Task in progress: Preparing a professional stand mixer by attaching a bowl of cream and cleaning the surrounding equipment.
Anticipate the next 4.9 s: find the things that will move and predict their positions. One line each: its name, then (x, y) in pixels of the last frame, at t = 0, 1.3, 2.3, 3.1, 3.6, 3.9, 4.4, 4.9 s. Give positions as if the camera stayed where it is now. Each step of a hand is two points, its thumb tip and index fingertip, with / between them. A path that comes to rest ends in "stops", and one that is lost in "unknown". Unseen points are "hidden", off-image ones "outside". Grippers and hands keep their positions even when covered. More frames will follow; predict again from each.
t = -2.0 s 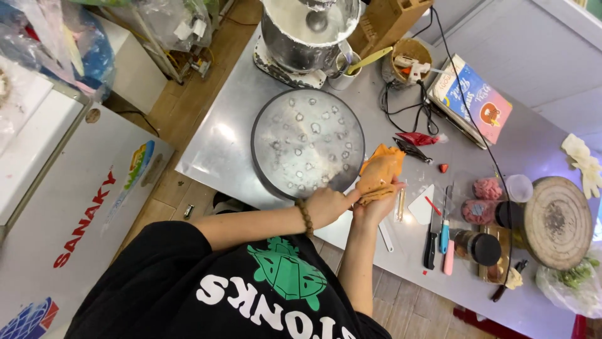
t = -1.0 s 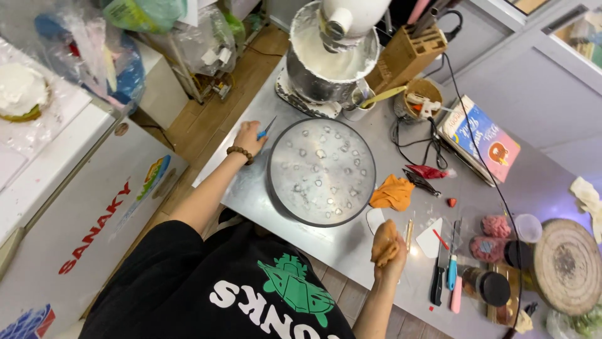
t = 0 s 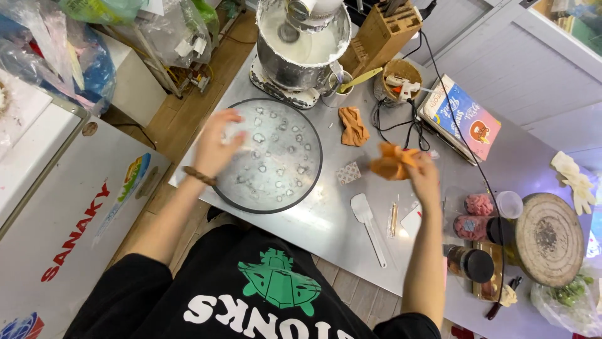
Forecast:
large orange cloth: (394, 162) (218, 257) (83, 242) (43, 239) (104, 236) (178, 236) (314, 225) (328, 233)
round metal cake turntable: (266, 155) (253, 158) stops
left hand: (246, 133)/(237, 118) (254, 230)/(255, 201) (174, 189)/(188, 161) (174, 228)/(206, 200) (227, 233)/(239, 200) (265, 206)/(265, 175) (330, 238)/(348, 198) (306, 191)/(316, 195)
right hand: (405, 162)/(405, 164) (225, 238)/(206, 186) (161, 241)/(173, 212) (105, 245)/(155, 203) (211, 222)/(229, 201) (193, 237)/(236, 206) (330, 258)/(338, 207) (362, 258)/(364, 216)

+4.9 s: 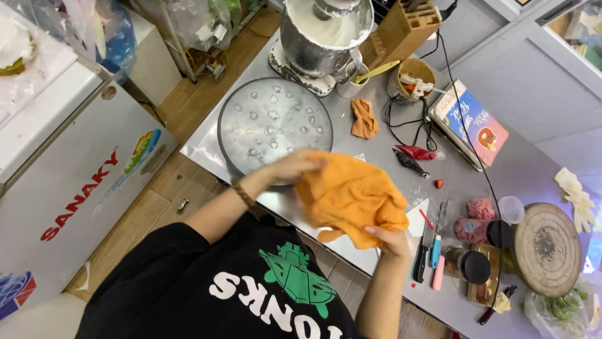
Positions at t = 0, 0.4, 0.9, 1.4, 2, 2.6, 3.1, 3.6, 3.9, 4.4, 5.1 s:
large orange cloth: (352, 196) (329, 174) (339, 170) (366, 173) (336, 203) (347, 223) (313, 198) (303, 184) (313, 182) (322, 154) (339, 198)
thin red strip tool: (426, 218) (426, 218) (426, 218) (426, 218) (426, 218) (426, 218) (426, 218) (427, 194) (427, 179) (314, 198) (376, 187)
left hand: (324, 165)/(332, 171) (299, 140)/(304, 135) (298, 132)/(303, 121) (300, 99)/(316, 108) (357, 229)/(357, 198) (303, 185)/(330, 208) (306, 187)/(323, 189) (305, 185)/(309, 182) (306, 174)/(319, 170) (306, 143)/(328, 138) (349, 190)/(351, 184)
right hand: (376, 235)/(379, 195) (395, 196)/(399, 187) (402, 193)/(410, 192) (420, 189)/(433, 180) (352, 228)/(340, 202) (362, 214)/(352, 202) (374, 195)/(386, 181) (421, 217)/(428, 208) (416, 190)/(419, 179) (325, 203)/(322, 193) (374, 188)/(370, 166)

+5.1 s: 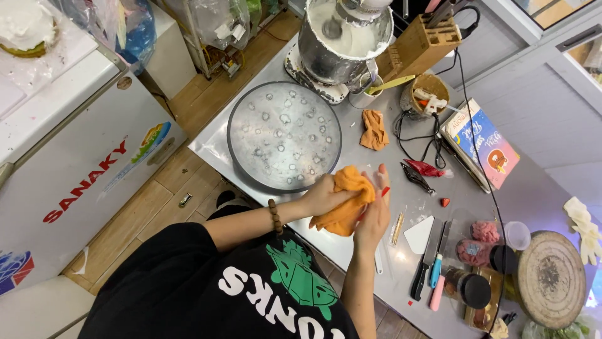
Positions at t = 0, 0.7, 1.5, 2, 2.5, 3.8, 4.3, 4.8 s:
large orange cloth: (345, 201) (339, 185) (308, 146) (330, 186) (346, 232) (395, 232) (369, 208) (337, 215)
thin red strip tool: (385, 191) (367, 189) (380, 204) (355, 209) hidden (453, 319) stops
black-handled knife: (422, 263) (422, 263) (422, 263) (422, 263) (422, 263) (422, 263) (422, 263) (423, 249)
left hand: (356, 194)/(359, 188) (337, 182)/(347, 172) (320, 144)/(323, 140) (340, 192)/(345, 188) (347, 198)/(368, 232) (385, 215)/(393, 201) (359, 183)/(375, 182) (336, 196)/(346, 204)
right hand: (383, 193)/(380, 170) (371, 193)/(365, 202) (362, 205)/(357, 211) (347, 211)/(340, 221) (426, 308)/(415, 305) (406, 253)/(411, 245) (450, 332)/(444, 330) (408, 268)/(426, 269)

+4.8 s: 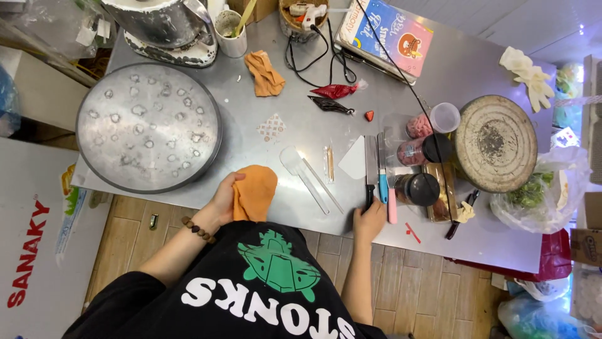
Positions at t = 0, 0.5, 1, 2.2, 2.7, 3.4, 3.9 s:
large orange cloth: (254, 192) (307, 171) (268, 106) (250, 172) (284, 149) (199, 115) (124, 144)
black-handled knife: (370, 182) (308, 160) (284, 175) (402, 231) stops
pink-handled icing spatula: (391, 186) (391, 186) (391, 186) (394, 177) (275, 148) (213, 186) (158, 198)
white silicone spatula: (302, 177) (302, 177) (302, 177) (302, 177) (302, 177) (291, 174) (284, 117)
left hand: (242, 174)/(262, 176) (296, 175)/(306, 170) (277, 112)/(273, 103) (238, 160)/(253, 152) (289, 157)/(294, 143) (203, 119)/(205, 105) (129, 151)/(125, 132)
right hand: (365, 206)/(382, 200) (298, 199)/(304, 197) (284, 208)/(293, 205) (385, 208)/(396, 206) (280, 186)/(282, 188) (303, 199)/(310, 189) (294, 145)/(300, 135)

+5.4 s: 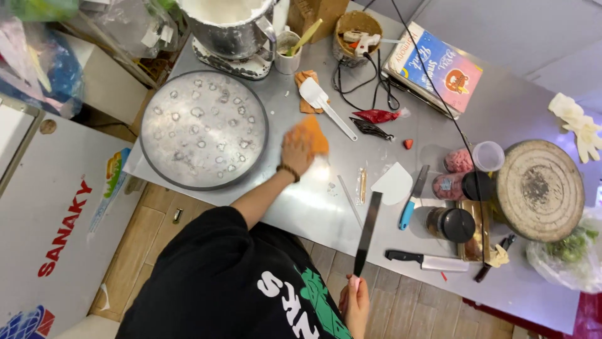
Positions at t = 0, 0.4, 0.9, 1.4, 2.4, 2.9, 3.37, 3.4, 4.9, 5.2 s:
large orange cloth: (309, 137) (331, 169) (296, 209) (351, 207) (275, 191) (281, 191) (285, 195) (285, 195) (336, 191) (337, 180)
pink-handled icing spatula: (366, 240) (363, 244) (369, 212) (409, 190) (297, 164) stops
packet of wooden sticks: (362, 186) (362, 186) (362, 186) (362, 186) (364, 182) (492, 222) (505, 201) stops
white plastic dough scraper: (392, 183) (392, 183) (392, 183) (392, 183) (392, 183) (392, 183) (388, 177) (387, 177) (362, 182) (351, 196)
left hand: (314, 159)/(315, 138) (326, 182)/(338, 166) (283, 215)/(303, 207) (338, 218)/(355, 209) (267, 186)/(273, 180) (273, 185)/(281, 179) (277, 188)/(285, 184) (277, 188)/(285, 185) (347, 187)/(350, 166) (343, 174)/(345, 170)
right hand: (355, 280)/(347, 277) (348, 284)/(341, 282) (353, 238)/(369, 239) (384, 211)/(397, 216) (362, 191)/(373, 190) (494, 215)/(500, 221) (397, 182)/(412, 172) (389, 182)/(406, 172) (371, 179)/(372, 185) (363, 184)/(364, 187)

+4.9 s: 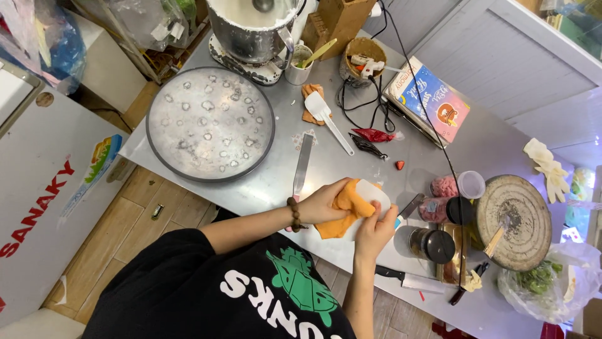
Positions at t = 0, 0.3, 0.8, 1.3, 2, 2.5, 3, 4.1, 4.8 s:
large orange cloth: (342, 209) (342, 199) (326, 198) (328, 193) (333, 214) (325, 165) (344, 211) (313, 177) (328, 194)
white plastic dough scraper: (371, 202) (357, 214) (355, 229) (362, 227) (357, 240) (369, 224) (387, 194) (345, 205) (339, 220)
left hand: (353, 206)/(358, 186) (349, 193)/(351, 190) (333, 190)/(345, 192) (318, 159)/(343, 178) (344, 205)/(360, 204) (336, 148)/(341, 149) (361, 218)/(363, 209) (323, 165)/(324, 164) (330, 197)/(339, 195)
right hand: (376, 202)/(376, 208) (369, 205)/(368, 209) (389, 211)/(388, 214) (385, 218)/(383, 223) (368, 218)/(373, 225) (385, 218)/(380, 228) (400, 207)/(392, 207) (335, 226)/(335, 218) (346, 231)/(341, 211)

